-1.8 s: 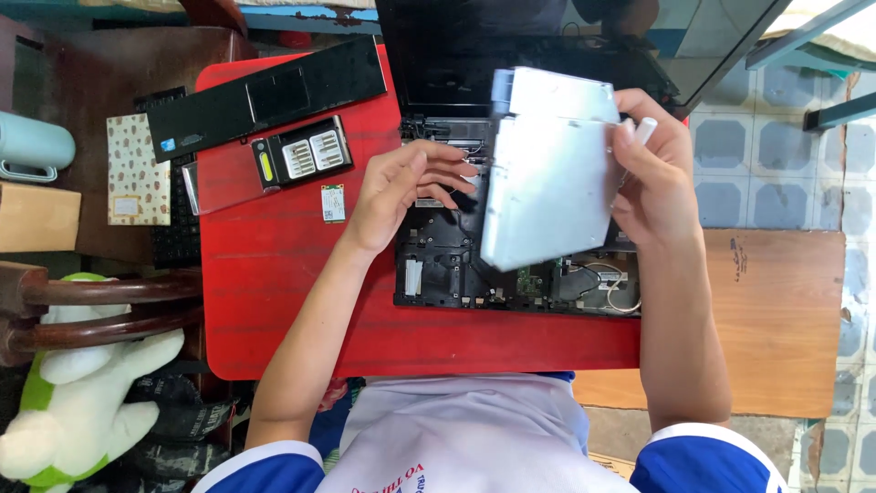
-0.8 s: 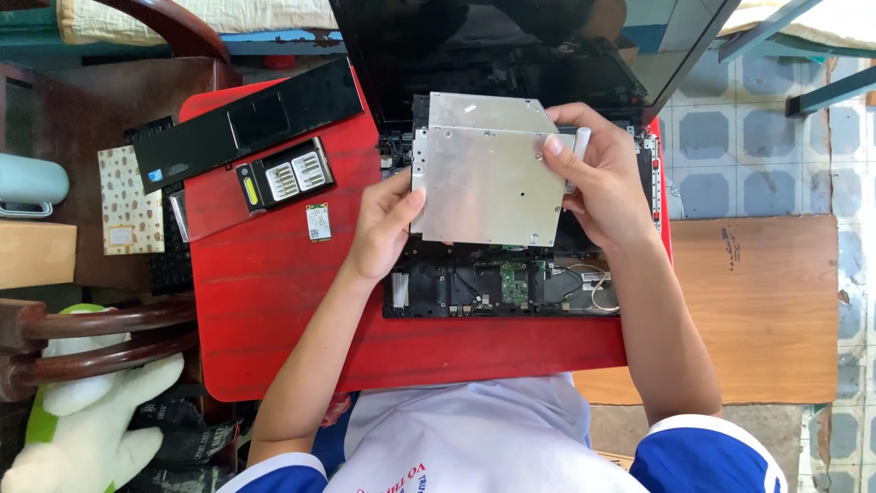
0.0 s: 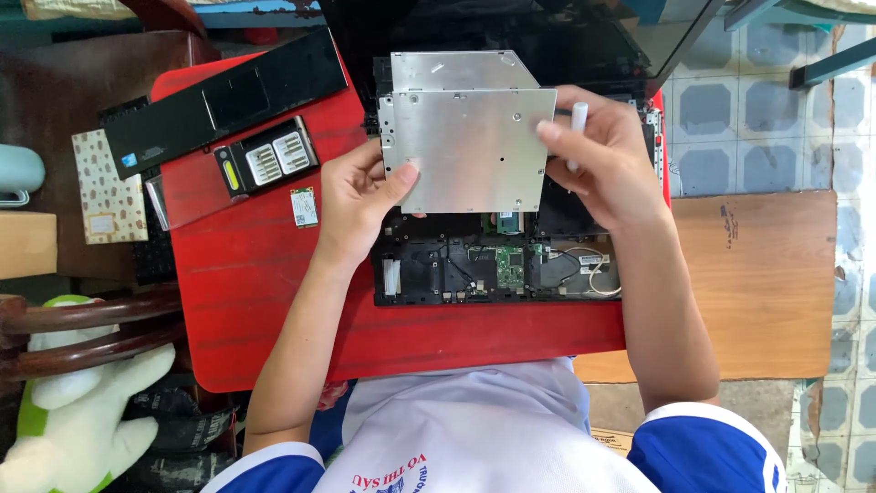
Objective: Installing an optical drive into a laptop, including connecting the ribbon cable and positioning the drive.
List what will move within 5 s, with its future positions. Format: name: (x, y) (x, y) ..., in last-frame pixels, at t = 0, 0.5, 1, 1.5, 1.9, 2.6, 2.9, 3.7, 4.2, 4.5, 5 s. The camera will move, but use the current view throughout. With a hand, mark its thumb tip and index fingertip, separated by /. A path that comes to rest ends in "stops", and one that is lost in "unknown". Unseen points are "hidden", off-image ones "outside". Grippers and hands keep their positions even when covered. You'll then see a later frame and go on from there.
silver optical drive: (465, 134) (446, 162) (457, 169) (464, 167) stops
white precision screwdriver: (578, 129) (537, 174) (590, 127) (596, 118) (597, 113) (580, 124) (577, 134) (566, 149) (547, 171) (548, 174) (544, 177)
left hand: (418, 169)/(420, 145) (390, 151)/(405, 142) (416, 156)/(416, 151) (419, 146)/(428, 145) (400, 139)/(392, 104) (393, 143)/(390, 109) (388, 136)/(385, 105) (377, 123)/(371, 100) (375, 122)/(373, 108) (375, 124)/(372, 104) (441, 164)/(414, 108)
right hand: (538, 130)/(532, 115) (524, 172)/(514, 164) (568, 125)/(563, 99) (570, 104)/(570, 116) (560, 104)/(564, 118) (541, 125)/(562, 135) (543, 135)/(564, 137) (537, 146)/(539, 144) (513, 170)/(526, 165) stops

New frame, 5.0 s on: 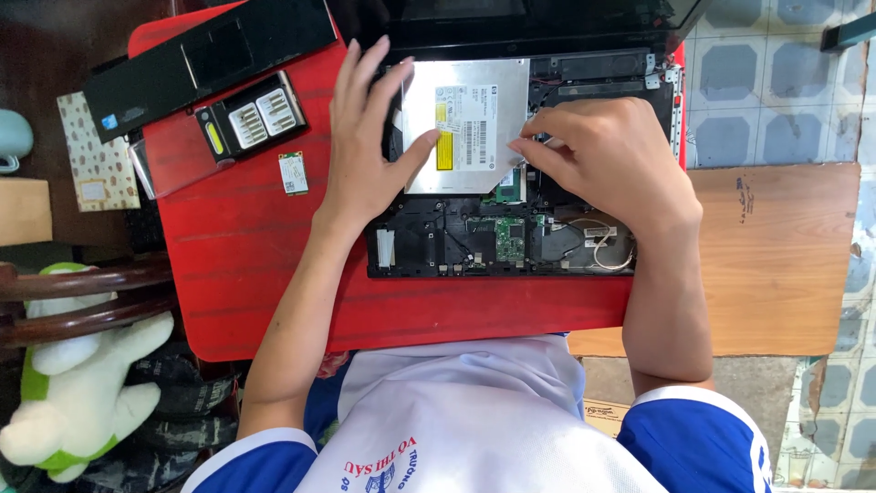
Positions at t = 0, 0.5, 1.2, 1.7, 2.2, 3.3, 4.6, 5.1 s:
white precision screwdriver: (552, 142) (542, 154) hidden hidden hidden hidden (537, 162) (542, 162)
left hand: (439, 128)/(409, 63) (431, 129)/(411, 72) (415, 116)/(395, 62) (413, 117)/(392, 63) stops
right hand: (516, 141)/(529, 134) (522, 159)/(516, 137) (524, 159)/(506, 146) (511, 159)/(504, 151) (508, 165)/(496, 156) (510, 166)/(496, 158) (518, 162)/(503, 123) (524, 166)/(503, 139)

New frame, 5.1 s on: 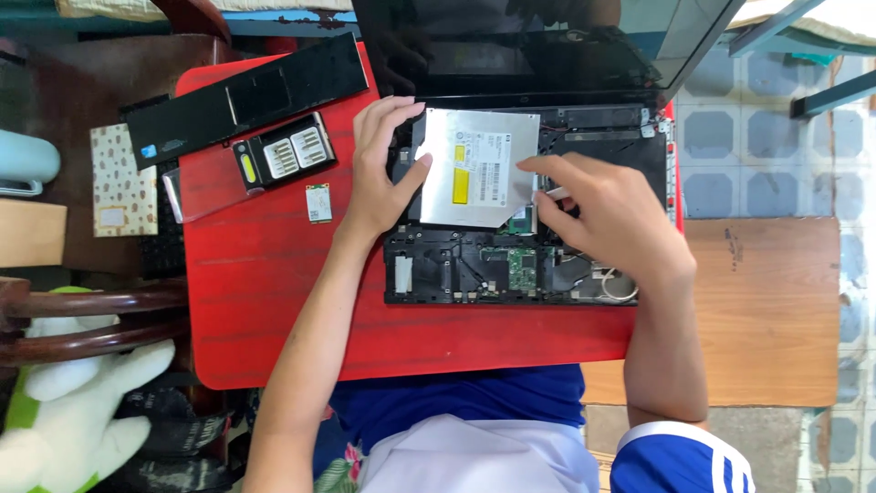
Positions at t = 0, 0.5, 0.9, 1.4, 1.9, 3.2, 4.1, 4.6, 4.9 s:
white precision screwdriver: (556, 194) (560, 193) (566, 195) (557, 195) (564, 194) (570, 182) (580, 199) (546, 194) (542, 199)
right hand: (539, 198)/(520, 174) (538, 193)/(523, 168) (534, 193)/(533, 179) (549, 203)/(522, 176) (539, 199)/(524, 172) (549, 191)/(545, 171) (559, 182)/(566, 209) (529, 213)/(530, 206) (533, 210)/(531, 206)

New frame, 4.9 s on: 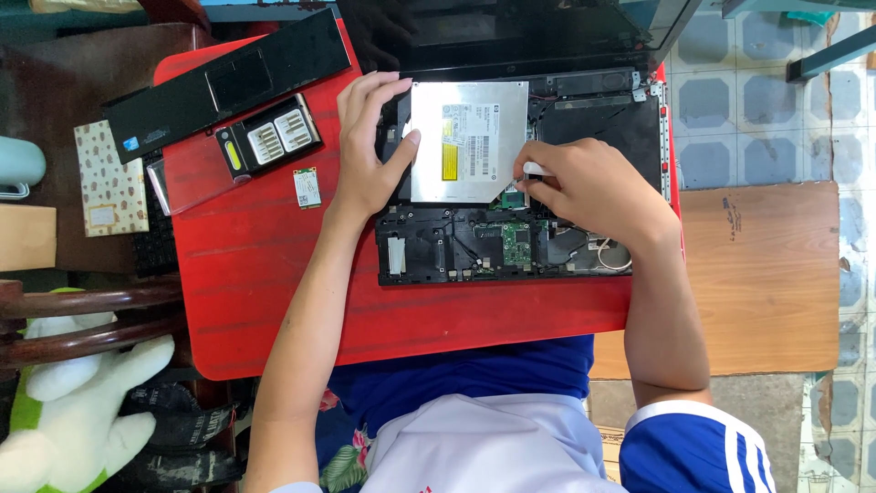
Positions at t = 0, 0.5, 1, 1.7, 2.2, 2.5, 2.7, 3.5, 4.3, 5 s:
white precision screwdriver: (534, 170) (530, 169) (530, 171) (533, 169) (529, 170) (530, 167) (529, 169) (531, 170) (530, 171) (446, 81)
right hand: (525, 182)/(523, 178) (532, 177)/(525, 173) (532, 176)/(535, 171) (538, 172)/(537, 166) (538, 178)/(533, 163) (536, 178)/(532, 165) (537, 179)/(533, 164) (538, 177)/(533, 165) (537, 179)/(531, 165) (450, 99)/(449, 101)

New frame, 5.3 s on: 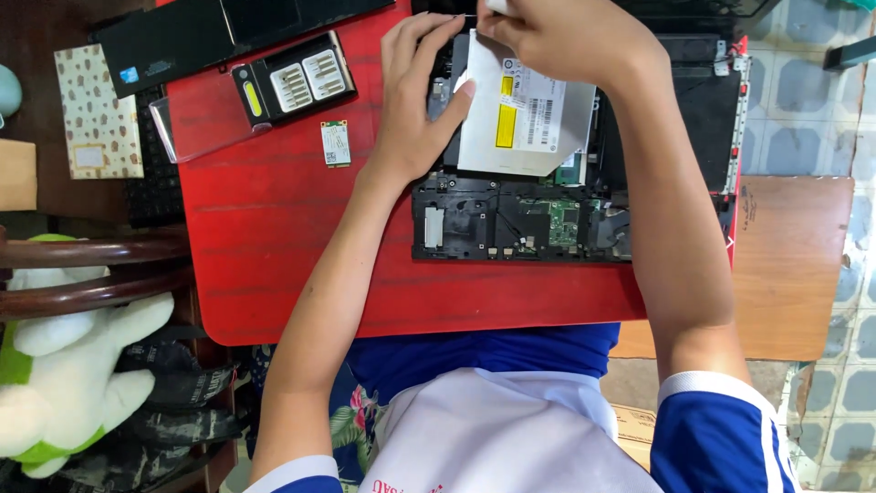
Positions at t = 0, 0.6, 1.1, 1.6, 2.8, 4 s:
white precision screwdriver: (498, 7) (470, 17) outside outside (519, 15) (530, 28)
right hand: (502, 26)/(501, 47) (488, 24)/(480, 15) (479, 28)/(478, 29) (481, 25)/(478, 30) outside/(500, 4) (500, 26)/(499, 18)

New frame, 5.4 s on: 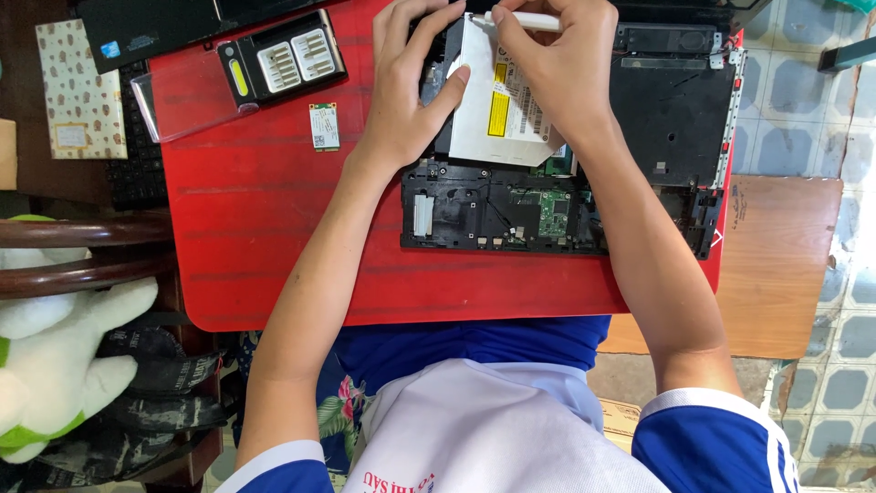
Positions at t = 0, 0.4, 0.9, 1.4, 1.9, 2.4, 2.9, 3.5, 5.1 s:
right hand: (499, 10)/(500, 12) (498, 10)/(507, 11) (507, 5)/(521, 17) (504, 4)/(525, 19) (504, 9)/(523, 16) (508, 4)/(527, 23) outside/(506, 11) (502, 0)/(506, 14) (499, 0)/(510, 18)

